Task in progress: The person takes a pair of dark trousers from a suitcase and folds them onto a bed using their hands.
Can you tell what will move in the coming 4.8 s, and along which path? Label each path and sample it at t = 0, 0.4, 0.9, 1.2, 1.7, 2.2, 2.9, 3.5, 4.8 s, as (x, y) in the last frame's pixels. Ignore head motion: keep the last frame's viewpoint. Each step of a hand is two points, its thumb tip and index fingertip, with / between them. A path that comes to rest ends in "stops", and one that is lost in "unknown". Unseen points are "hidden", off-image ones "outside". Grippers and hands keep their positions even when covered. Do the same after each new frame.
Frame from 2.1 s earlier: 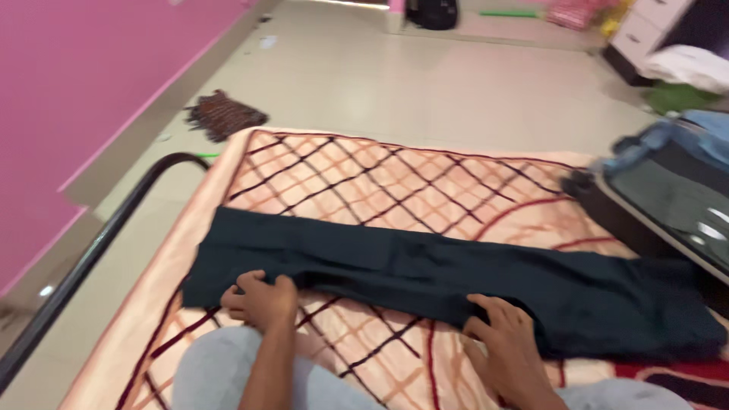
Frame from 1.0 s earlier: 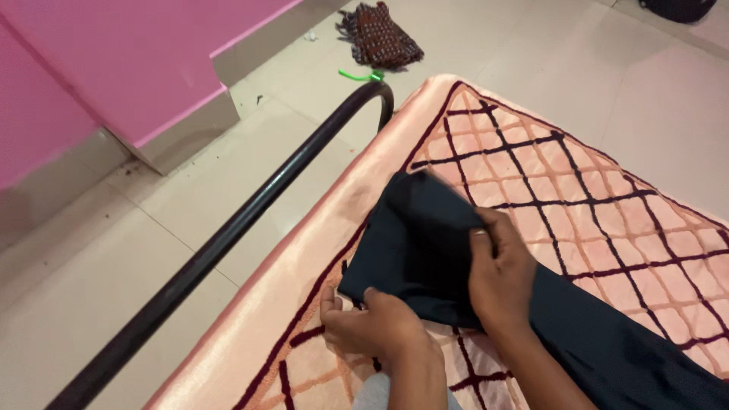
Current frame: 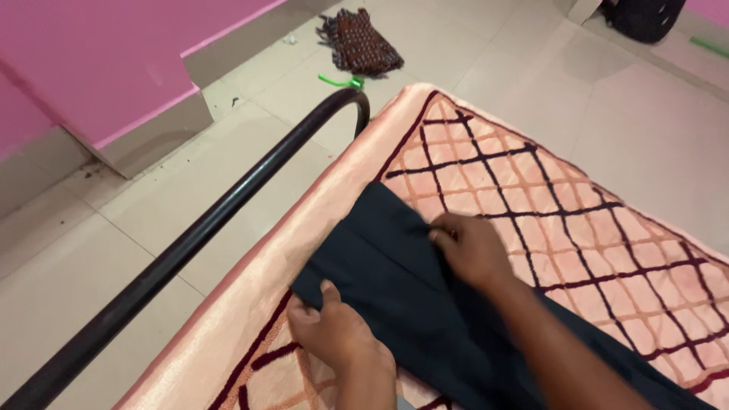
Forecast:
dark navy trousers: (535, 359) (514, 344) (552, 372) (563, 370) (578, 380) (588, 367) (629, 386) (631, 376) (614, 367)
left hand: (327, 279)/(312, 277) (319, 266)/(305, 264) (320, 275)/(288, 277) (334, 280)/(300, 283) (351, 278)/(326, 266) (400, 281)/(363, 287) (437, 303)/(422, 300) (448, 286)/(440, 285) (449, 271)/(448, 267)
right hand: (432, 233)/(433, 224) (433, 202)/(435, 197) (522, 242)/(521, 238) (524, 269)/(523, 255) (578, 293)/(578, 284) outside/(609, 382) outside outside outside

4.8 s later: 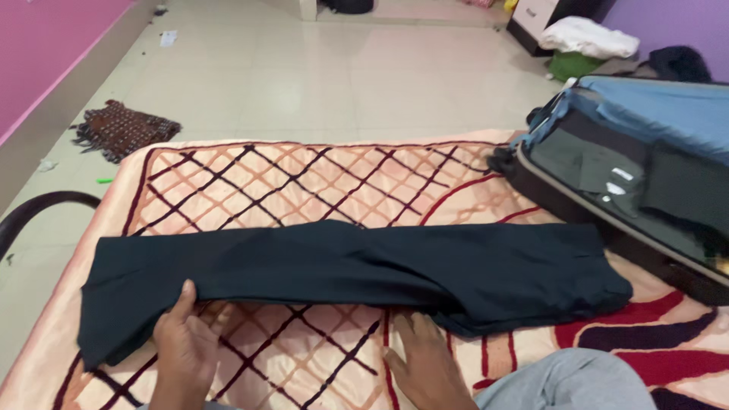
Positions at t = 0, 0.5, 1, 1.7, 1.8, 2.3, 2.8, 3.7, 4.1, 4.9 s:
dark navy trousers: (355, 264) (354, 270) (358, 282) (354, 284) (351, 283) (356, 280) (391, 287) (378, 301) (374, 279) (357, 272)
left hand: (189, 283)/(199, 279) (177, 300)/(193, 297) (201, 300)/(214, 302) (245, 318)/(243, 326) (235, 322)/(236, 325) (207, 318)/(174, 313) (332, 272)/(334, 225) (306, 284)/(323, 259) (308, 254)/(310, 223) (387, 317)/(387, 280)
right hand: (387, 347)/(399, 316) (512, 280)/(502, 282) (567, 282)/(590, 309) (504, 293)/(549, 269) (522, 286)/(570, 277) (471, 255)/(474, 233) (474, 257)/(467, 226) (488, 267)/(470, 249) (472, 241)/(468, 222) (557, 277)/(599, 328)

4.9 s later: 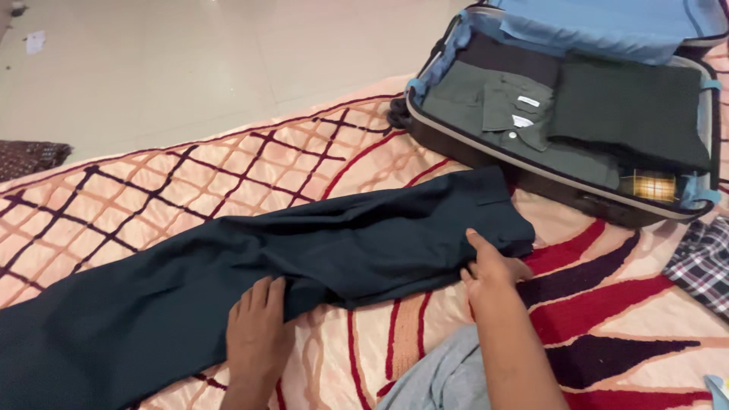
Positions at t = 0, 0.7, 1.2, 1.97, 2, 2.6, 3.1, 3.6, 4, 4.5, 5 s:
dark navy trousers: (245, 279) (265, 279) (261, 278) (275, 277) (275, 278) (273, 277) (237, 287) (170, 304) (157, 308) (149, 327) (168, 319)
left hand: (289, 319)/(281, 280) (257, 348)/(270, 326) (273, 349)/(266, 330) (241, 343)/(225, 339) (241, 344)/(225, 343) (164, 374)/(144, 351) (12, 375)/(35, 380) (1, 397)/(0, 392) outside outside outside
right hand: (467, 233)/(520, 272) (522, 229)/(558, 218) (412, 220)/(427, 189) (343, 276)/(350, 232) (342, 276)/(351, 231) (304, 302)/(303, 247) (91, 407)/(72, 347) (9, 354)/(3, 344) (1, 339)/outside outside outside/(5, 354)

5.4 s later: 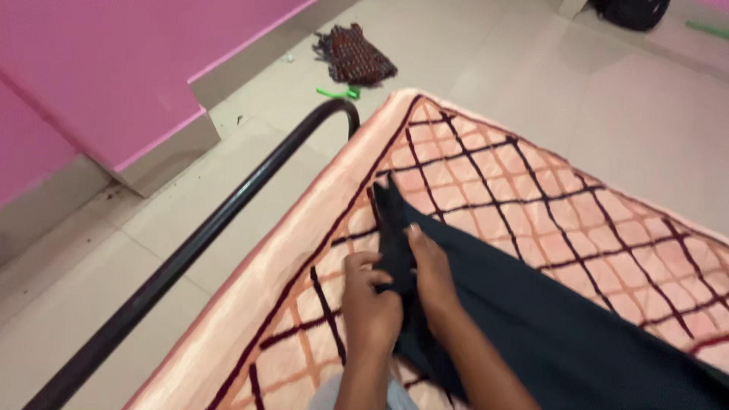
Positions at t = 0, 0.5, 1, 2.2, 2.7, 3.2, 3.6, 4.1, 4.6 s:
dark navy trousers: (547, 342) (563, 345) (604, 370) (591, 367) (591, 362) (592, 374) (601, 377) (608, 363) (622, 379)
left hand: (382, 290)/(378, 260) (373, 253)/(366, 245) (436, 290)/(421, 242) (443, 343)/(442, 266) (435, 367)/(444, 268) (457, 323)/(451, 308) (447, 362)/(459, 300) (462, 343)/(484, 324) (442, 294)/(450, 267)
right hand: (415, 230)/(399, 235) (427, 238)/(426, 228) (460, 278)/(475, 278) (460, 244)/(489, 241) (466, 246)/(486, 240) (481, 287)/(482, 285) (468, 283)/(481, 294) (492, 237)/(512, 237) (489, 284)/(510, 275)

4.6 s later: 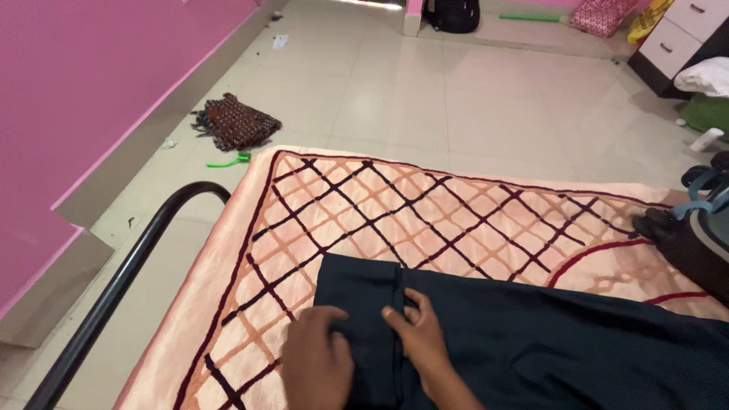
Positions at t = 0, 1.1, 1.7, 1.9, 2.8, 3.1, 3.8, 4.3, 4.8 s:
dark navy trousers: (501, 347) (506, 353) (503, 348) (507, 352) (484, 350) (485, 355) (547, 365) (555, 371) (564, 378)
left hand: (338, 341)/(337, 313) (352, 390)/(344, 376) (373, 393)/(361, 395) (379, 372)/(368, 379) (391, 401)/(346, 320) (395, 407)/(349, 320) (345, 365)/(303, 333) (331, 364)/(301, 335) outside/(411, 361)
right hand: (383, 310)/(405, 292) (401, 318)/(421, 286) (393, 323)/(417, 298) (390, 342)/(420, 308) (351, 292)/(368, 255) (346, 296)/(360, 258) outside/(425, 383) outside/(515, 366) outside/(534, 365)

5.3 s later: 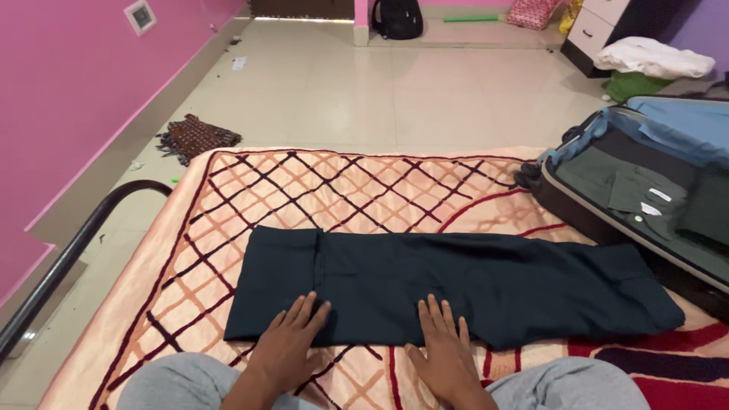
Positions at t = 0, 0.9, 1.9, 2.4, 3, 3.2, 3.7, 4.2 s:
dark navy trousers: (431, 287) (431, 287) (431, 287) (424, 276) (415, 284) (425, 283) (420, 282) (401, 283)
left hand: (317, 359)/(324, 304) (317, 345)/(319, 321) (315, 340)/(316, 305) (318, 328)/(309, 299) (306, 306)/(299, 302) (315, 328)/(309, 321) (311, 346)/(308, 315) (327, 336)/(318, 315)
right hand: (409, 348)/(423, 300) (417, 351)/(420, 313) (418, 351)/(418, 315) (331, 318)/(339, 305) (329, 332)/(335, 320) (329, 343)/(334, 331) (332, 253)/(343, 245) (330, 227)/(339, 217)

